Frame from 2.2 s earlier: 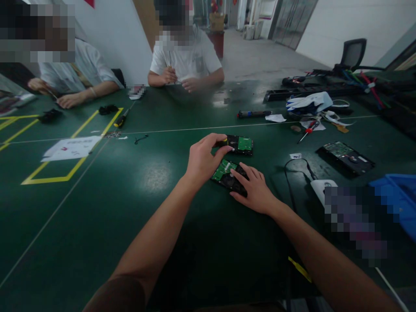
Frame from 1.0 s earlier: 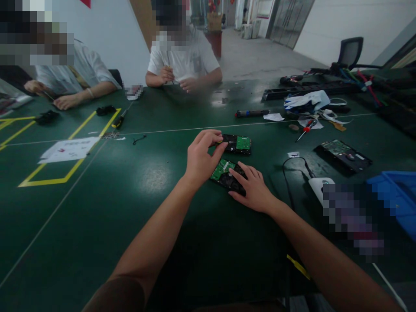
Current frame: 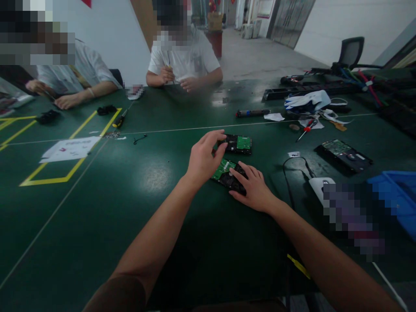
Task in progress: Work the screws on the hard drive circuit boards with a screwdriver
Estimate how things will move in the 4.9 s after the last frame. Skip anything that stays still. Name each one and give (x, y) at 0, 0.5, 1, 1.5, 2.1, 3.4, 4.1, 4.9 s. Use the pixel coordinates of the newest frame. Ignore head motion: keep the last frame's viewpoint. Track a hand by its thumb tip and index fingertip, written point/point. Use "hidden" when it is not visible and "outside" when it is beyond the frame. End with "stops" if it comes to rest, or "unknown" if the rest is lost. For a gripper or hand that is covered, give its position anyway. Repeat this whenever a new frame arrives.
black and yellow screwdriver: (218, 145) (218, 143) (218, 142) (219, 142) (217, 142) (218, 143) (218, 140) (250, 169)
left hand: (224, 144)/(227, 139) (225, 145)/(224, 136) (221, 144)/(220, 140) (222, 143)/(224, 137) (219, 142)/(223, 136) (222, 143)/(224, 136) (221, 142)/(223, 135) (255, 170)/(262, 165)
right hand: (233, 191)/(231, 170) (233, 191)/(231, 170) (233, 191)/(231, 170) (233, 191)/(231, 170) (233, 191)/(231, 170) (233, 191)/(231, 170) (233, 191)/(231, 170) (254, 175)/(256, 157)

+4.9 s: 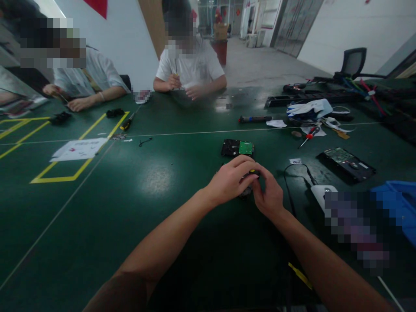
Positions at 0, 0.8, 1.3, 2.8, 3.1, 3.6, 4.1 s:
black and yellow screwdriver: (252, 174) (257, 173) (255, 174) (260, 169) stops
left hand: (256, 176)/(263, 170) (168, 161)/(169, 162) (169, 161)/(170, 162) (212, 170)/(213, 169) (210, 168)/(211, 168) (219, 157)/(218, 157) (220, 160)/(220, 160)
right hand: (255, 180)/(257, 162) (256, 178)/(257, 165) (253, 180)/(255, 167) (255, 172)/(254, 169) stops

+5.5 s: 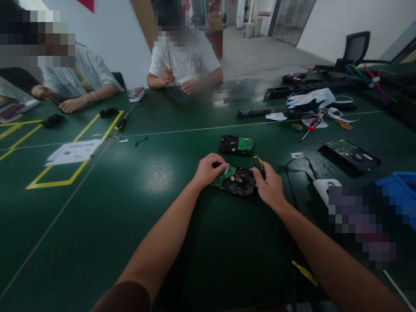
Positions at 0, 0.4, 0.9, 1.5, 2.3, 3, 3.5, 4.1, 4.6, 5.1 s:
black and yellow screwdriver: (259, 165) (259, 164) (259, 165) (260, 160) (239, 164) (196, 138) (218, 141) (202, 161) (196, 155) (191, 155)
left hand: (227, 165)/(226, 165) (227, 164)/(225, 164) (223, 160)/(222, 162) (223, 160)/(225, 163) (244, 170)/(243, 163) (185, 119)/(185, 114) (222, 143)/(221, 125) (205, 164)/(202, 153) (190, 154)/(185, 143) (195, 149)/(177, 142)
right hand: (254, 168)/(254, 164) (254, 168)/(254, 162) (254, 168)/(254, 163) (260, 169)/(259, 155) (245, 183)/(245, 171) (227, 201)/(224, 176) (227, 198)/(226, 174) stops

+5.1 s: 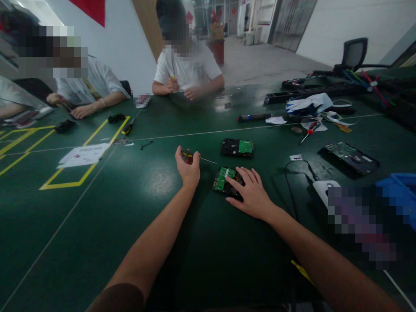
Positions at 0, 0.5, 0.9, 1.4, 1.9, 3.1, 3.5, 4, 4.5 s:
black and yellow screwdriver: (194, 158) (199, 153) (201, 150) (200, 144) (217, 147) (218, 148) (218, 148) (220, 149) (223, 150)
left hand: (198, 152)/(181, 146) (200, 147)/(196, 147) (199, 147)/(200, 143) (201, 144)/(203, 140) (218, 148)/(216, 146) (219, 150)/(219, 149) (220, 151)/(219, 149) (222, 151)/(220, 150) (223, 152)/(225, 151)

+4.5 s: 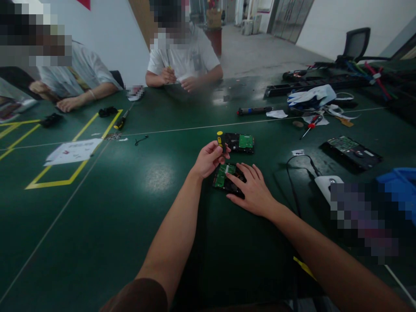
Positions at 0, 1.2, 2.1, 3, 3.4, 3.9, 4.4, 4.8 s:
left hand: (223, 147)/(225, 147) (221, 144)/(225, 146) (217, 139)/(225, 138) (216, 135)/(224, 135) stops
right hand: (230, 194)/(228, 173) (230, 194)/(228, 174) (230, 193)/(228, 174) (232, 191)/(226, 173) (232, 191)/(224, 174) (232, 191)/(223, 176) (233, 190)/(222, 179) (233, 190)/(220, 179)

